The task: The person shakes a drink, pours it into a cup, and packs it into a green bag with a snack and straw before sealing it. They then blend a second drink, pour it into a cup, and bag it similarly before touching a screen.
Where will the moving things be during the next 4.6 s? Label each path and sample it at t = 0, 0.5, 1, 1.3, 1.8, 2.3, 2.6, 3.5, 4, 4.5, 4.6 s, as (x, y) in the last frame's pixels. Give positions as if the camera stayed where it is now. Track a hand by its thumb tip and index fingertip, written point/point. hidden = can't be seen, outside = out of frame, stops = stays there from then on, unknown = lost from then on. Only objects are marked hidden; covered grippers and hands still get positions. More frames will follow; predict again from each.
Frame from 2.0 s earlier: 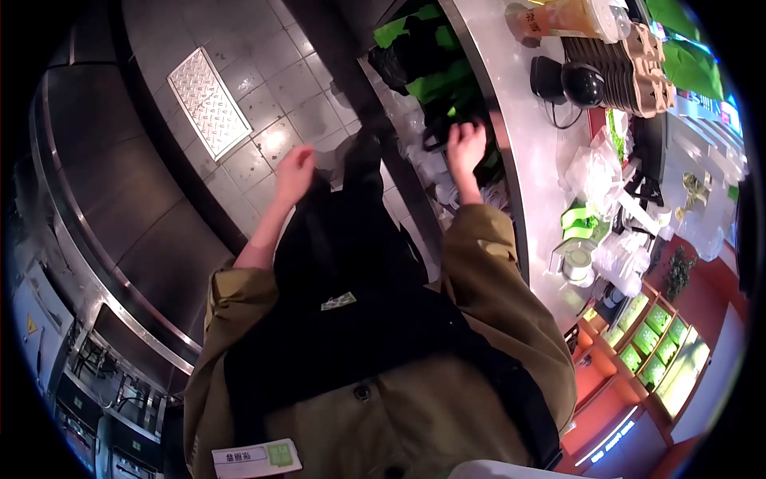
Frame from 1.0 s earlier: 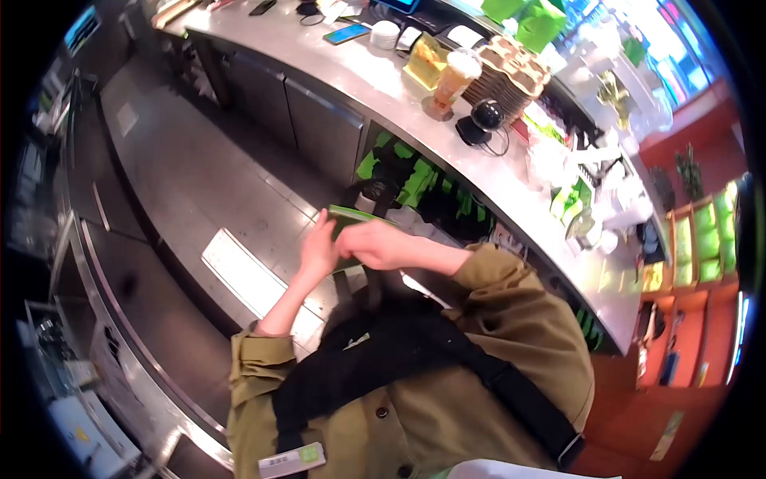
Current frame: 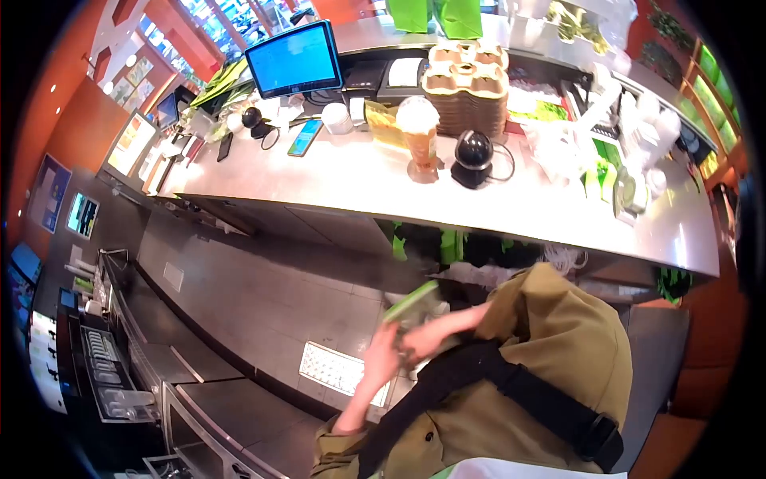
green bag with black handles: (414, 316) (260, 170) (332, 81) (347, 76) (344, 76) (368, 91) (372, 83) (372, 90) (367, 82) (362, 89) (358, 88)
lidded cup of orange drink: (420, 137) (418, 137) (485, 51) (428, 25) (420, 95) hidden hidden (432, 169) stops
white adhesive backing strip: hidden hidden (324, 56) hidden hidden hidden (379, 57) (379, 69) (373, 60) stops
left hand: (390, 348)/(393, 323) (235, 203)/(227, 172) (303, 93)/(309, 78) (327, 77)/(338, 65) (327, 93)/(341, 80) (361, 102)/(368, 93) (350, 106)/(371, 82) (343, 113)/(364, 91) (337, 107)/(366, 79) (338, 117)/(358, 80) (339, 113)/(360, 76)
right hand: (408, 353)/(408, 351) (406, 95)/(407, 113) outside/(475, 7) outside (340, 65)/(368, 73) (391, 110)/(392, 111) (387, 121)/(387, 120) (392, 123)/(387, 123) (395, 122)/(387, 121) stops

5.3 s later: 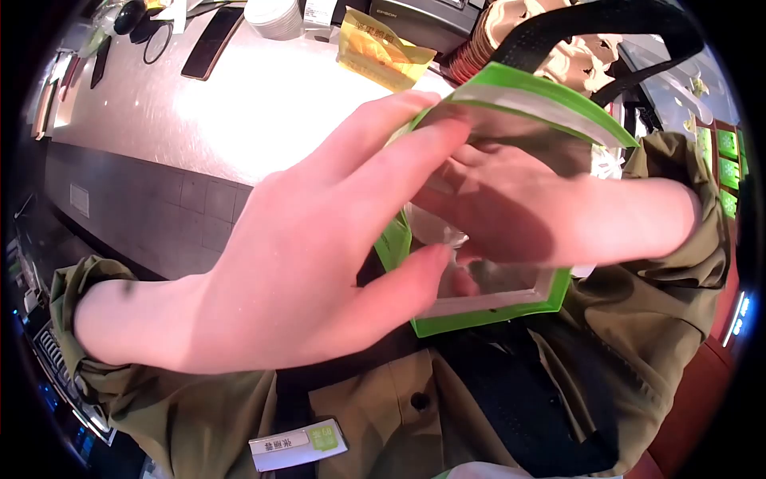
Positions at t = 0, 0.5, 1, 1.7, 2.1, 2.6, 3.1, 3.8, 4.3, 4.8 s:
green bag with black handles: (497, 210) (501, 244) (504, 239) (471, 282) (488, 368) (516, 206) (438, 195) (404, 192) (382, 238) (396, 212)
lidded cup of orange drink: (437, 222) (466, 231) (456, 246) hidden hidden (495, 207) (430, 176) hidden hidden hidden
yellow snack pouch: (382, 51) (378, 55) hidden (514, 202) (488, 278) (407, 263) (342, 319) (334, 333) (312, 295) (353, 230)
white adhesive backing strip: (539, 108) (555, 119) (572, 131) hidden hidden hidden hidden hidden hidden hidden
left hand: (401, 252)/(457, 132) (444, 259)/(493, 182) (412, 196)/(508, 144) (381, 240)/(504, 147) (526, 331)/(635, 335) (493, 330)/(514, 246) (438, 287)/(398, 242) (421, 293)/(357, 256) (369, 299)/(334, 253) (331, 253)/(319, 213)
right hand: (475, 238)/(429, 193) (378, 42)/(396, 30) (729, 230)/(717, 181) (586, 240)/(557, 201) (609, 320)/(589, 300) (519, 280)/(511, 262) (491, 249)/(445, 194) (432, 210)/(400, 177) (417, 208)/(411, 208) (428, 199)/(423, 197)

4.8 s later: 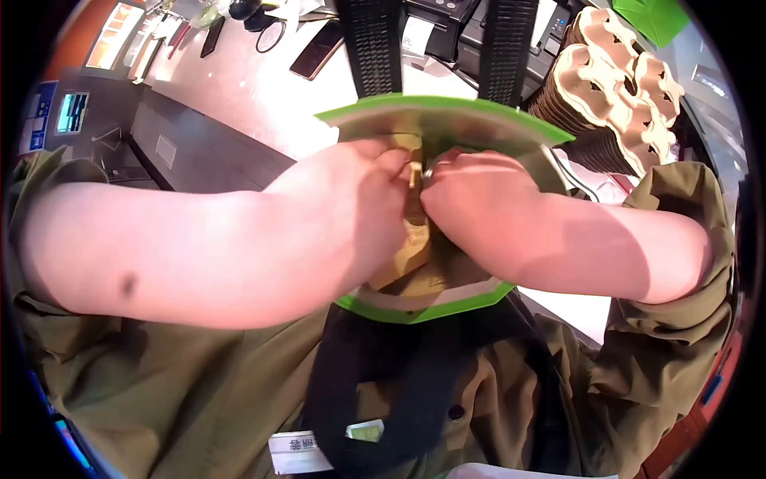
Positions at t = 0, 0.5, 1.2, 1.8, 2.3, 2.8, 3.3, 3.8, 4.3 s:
green bag with black handles: (437, 213) (458, 209) (479, 147) (465, 177) (451, 205) (458, 174) (446, 171) (455, 182) (460, 184)
lidded cup of orange drink: hidden (438, 179) hidden hidden hidden (431, 206) (382, 164) (495, 186) (474, 173)
yellow snack pouch: (403, 228) (392, 203) hidden hidden (412, 205) (408, 263) (425, 236) (439, 213) (421, 202)
white adhesive backing strip: hidden hidden hidden hidden hidden (420, 66) (337, 71) (719, 194) hidden
left hand: (373, 228)/(374, 197) (352, 186)/(342, 70) (330, 111)/(334, 99) unknown
right hand: (469, 212)/(465, 210) (472, 239)/(445, 191) unknown

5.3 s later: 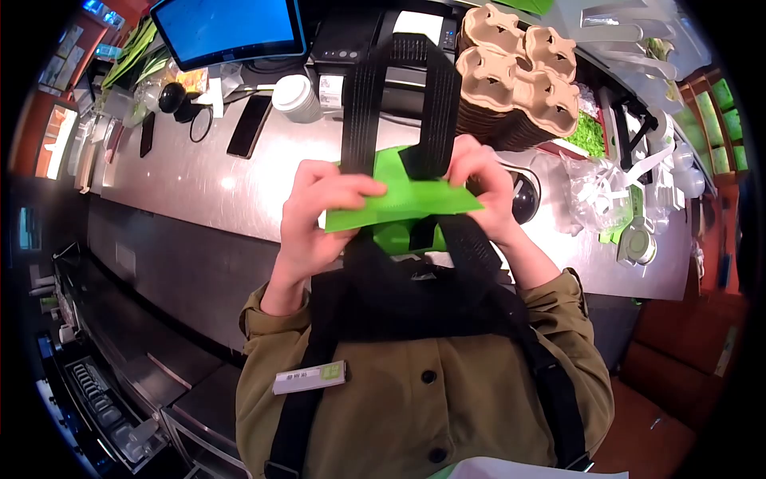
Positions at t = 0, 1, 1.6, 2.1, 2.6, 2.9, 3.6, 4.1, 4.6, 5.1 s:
green bag with black handles: (401, 201) (394, 198) (379, 201) stops
white printed receipt: (418, 29) (418, 29) (418, 29) (414, 36) (451, 68) (544, 130) (594, 131) (596, 137) stops
white printed receipt: hidden hidden hidden hidden (432, 10) (525, 38) (479, 167) (509, 180) (628, 208) (682, 189)
left hand: (370, 221)/(359, 204) (333, 236)/(352, 219) (346, 225)/(301, 193) (331, 273)/(271, 208) (415, 344)/(433, 328) (518, 206)/(517, 182) (468, 146)/(482, 140) (482, 157)/(494, 156) (574, 208)/(573, 184) (671, 161)/(673, 160)
right hand: (439, 193)/(455, 180) (420, 210)/(414, 196) (409, 231)/(408, 193) (420, 45)/(438, 41) (481, 58)/(497, 23) (606, 164)/(612, 115) (637, 169)/(645, 153) (534, 240)/(540, 195) (614, 205)/(608, 185) (677, 157)/(678, 159)

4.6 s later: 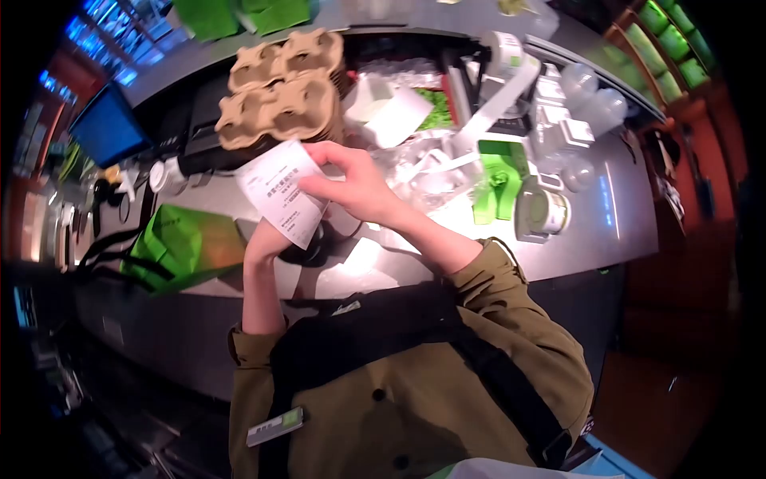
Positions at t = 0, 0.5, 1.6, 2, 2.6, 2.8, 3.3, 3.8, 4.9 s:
white printed receipt: (285, 192) (481, 104) (533, 100) (509, 91) (152, 356) (154, 333) (143, 320) (162, 302) (120, 293)
white and green sticker: hidden (534, 65) (562, 87) (562, 45) (149, 302) (149, 285) (148, 275) (163, 270) (154, 275)
left hand: (309, 209)/(311, 182) (453, 77)/(464, 74) (539, 100)/(543, 91) (492, 81)/(475, 22) (167, 322)/(157, 313) (159, 305)/(155, 301) (154, 291)/(145, 293) (127, 292)/(108, 286) (143, 247)/(140, 241)
right hand: (308, 190)/(304, 170) (536, 75)/(545, 79) (579, 84)/(574, 89) (564, 60)/(567, 53) (186, 269)/(156, 246) (158, 239)/(151, 229) (162, 223)/(151, 224) (163, 229)/(152, 228) (145, 241)/(144, 234)

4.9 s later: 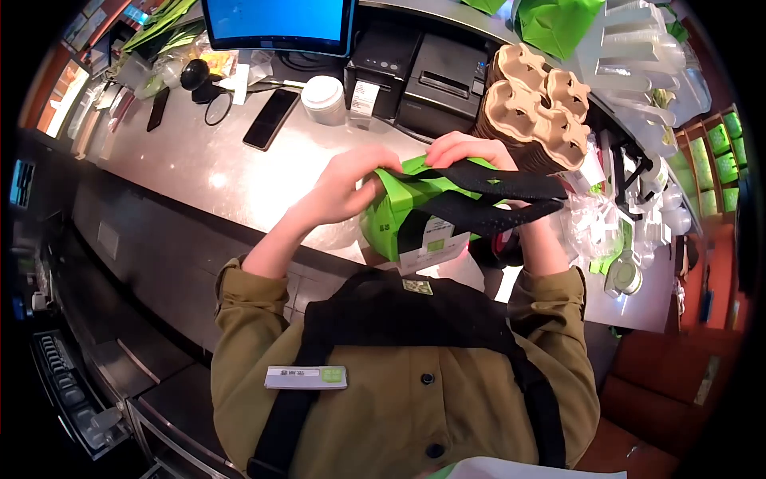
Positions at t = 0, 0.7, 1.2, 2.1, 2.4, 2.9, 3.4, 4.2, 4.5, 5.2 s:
green bag with black handles: (421, 210) (419, 211) (418, 171) outside outside outside outside outside hidden hidden
white printed receipt: (433, 254) (422, 261) (371, 226) outside hidden hidden hidden hidden hidden hidden
white and green sticker: (437, 235) (427, 233) (391, 169) outside hidden hidden hidden hidden hidden hidden
left hand: (376, 179)/(394, 170) (371, 178)/(395, 166) (350, 130)/(356, 99) (275, 165)/(260, 157) (276, 165)/(262, 159) (278, 168)/(263, 161) (278, 167)/(263, 160) (216, 258)/(212, 257) outside unknown
right hand: (458, 186)/(440, 171) (432, 219)/(480, 154) (436, 121)/(443, 95) outside outside outside outside unknown

